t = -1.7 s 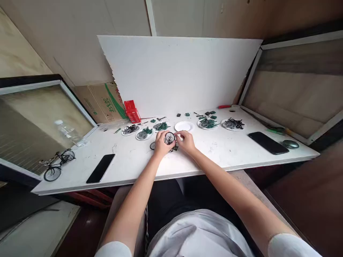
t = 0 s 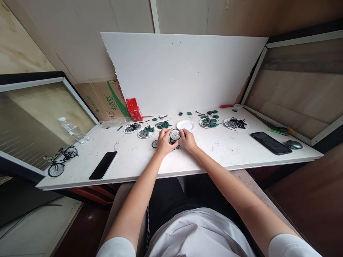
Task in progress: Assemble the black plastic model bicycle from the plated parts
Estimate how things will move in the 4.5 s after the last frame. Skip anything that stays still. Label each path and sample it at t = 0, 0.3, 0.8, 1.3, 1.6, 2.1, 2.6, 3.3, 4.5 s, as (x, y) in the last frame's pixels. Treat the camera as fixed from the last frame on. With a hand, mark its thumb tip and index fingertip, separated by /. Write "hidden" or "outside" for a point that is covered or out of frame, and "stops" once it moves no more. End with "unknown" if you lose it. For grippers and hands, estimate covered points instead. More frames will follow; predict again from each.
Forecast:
black spoked model wheel: (175, 135) (175, 135) (175, 135) (176, 135) (176, 135) (173, 134) (174, 136) (159, 134) (154, 137)
left hand: (176, 140)/(174, 128) (176, 141)/(174, 129) (177, 141)/(174, 130) (177, 140)/(174, 130) (177, 140)/(174, 130) (175, 138)/(170, 129) (177, 140)/(173, 131) (164, 133)/(157, 130) (157, 138)/(154, 134)
right hand: (180, 129)/(181, 136) (180, 129)/(181, 136) (180, 129)/(180, 136) (181, 129)/(181, 136) (181, 129)/(180, 136) (178, 131)/(179, 137) (178, 131)/(179, 137) (184, 129)/(189, 128) (193, 132)/(194, 131)

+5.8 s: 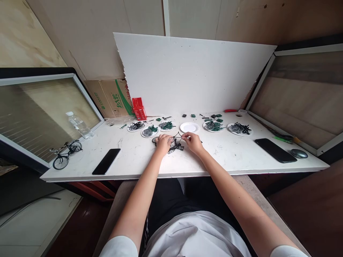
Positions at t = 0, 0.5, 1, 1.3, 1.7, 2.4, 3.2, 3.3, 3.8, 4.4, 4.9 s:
black model bicycle frame: (178, 138) (179, 136) (179, 136) (181, 135) (181, 135) stops
left hand: (171, 141)/(174, 139) (172, 141)/(172, 143) (171, 139)/(172, 139) (172, 137)/(171, 138) (169, 135)/(169, 136) (165, 136)/(165, 133) (175, 139)/(177, 140) (175, 139)/(178, 140) (177, 139)/(179, 140) stops
right hand: (183, 137)/(182, 138) (183, 135)/(183, 136) (183, 134)/(182, 134) (185, 132)/(183, 133) (185, 132)/(184, 133) (185, 132)/(184, 133) (188, 130)/(187, 131) stops

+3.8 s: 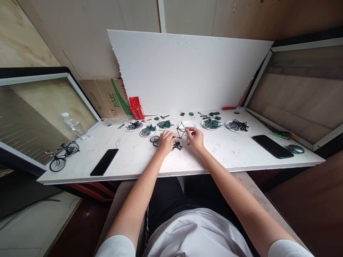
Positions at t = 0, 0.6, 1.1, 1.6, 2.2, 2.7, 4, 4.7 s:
black model bicycle frame: (181, 131) (182, 130) (181, 131) (179, 133) (172, 131) stops
left hand: (175, 138)/(177, 139) (176, 138)/(178, 140) (177, 138)/(178, 139) (177, 137)/(178, 135) (168, 131)/(167, 132) stops
right hand: (186, 128)/(185, 129) (186, 128)/(186, 129) (185, 130)/(185, 130) (183, 133)/(182, 128) (178, 143)/(175, 142) (175, 144)/(174, 144) (180, 142)/(176, 142) (181, 140)/(177, 140)

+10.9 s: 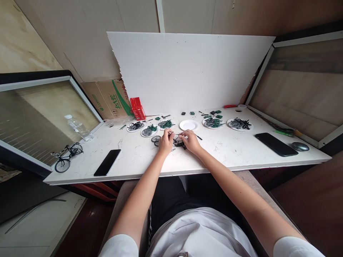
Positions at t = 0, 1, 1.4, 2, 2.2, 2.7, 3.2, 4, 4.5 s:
black model bicycle frame: (176, 135) (176, 135) (177, 135) (172, 134) (170, 133) (168, 132) (169, 134) (170, 136) (171, 137)
left hand: (173, 133)/(172, 133) (174, 135)/(173, 134) (172, 136)/(172, 135) (167, 132)/(166, 132) (165, 132)/(164, 131) (164, 131)/(163, 130) (163, 133)/(161, 130) (164, 137)/(162, 134) (166, 136)/(166, 134)
right hand: (179, 136)/(180, 137) (179, 136)/(180, 138) (179, 136)/(180, 138) (188, 133)/(184, 130) (191, 135)/(187, 132) (188, 138)/(188, 142) (187, 138)/(186, 140) (190, 139)/(186, 137) (187, 133)/(186, 131)

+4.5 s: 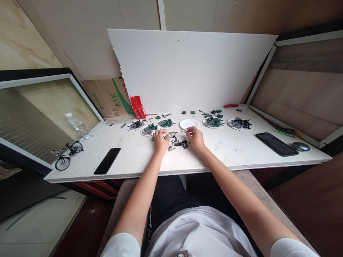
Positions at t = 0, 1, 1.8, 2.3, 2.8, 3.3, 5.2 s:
left hand: (166, 135)/(166, 133) (171, 126)/(173, 131) (174, 130)/(172, 135) (173, 130)/(172, 135) (174, 130)/(173, 134) (174, 130)/(173, 135) (161, 129)/(163, 128)
right hand: (187, 132)/(186, 130) (177, 144)/(179, 139) (183, 137)/(181, 136) (186, 136)/(184, 137) (185, 135)/(186, 141) (187, 132)/(188, 138) (183, 138)/(185, 138)

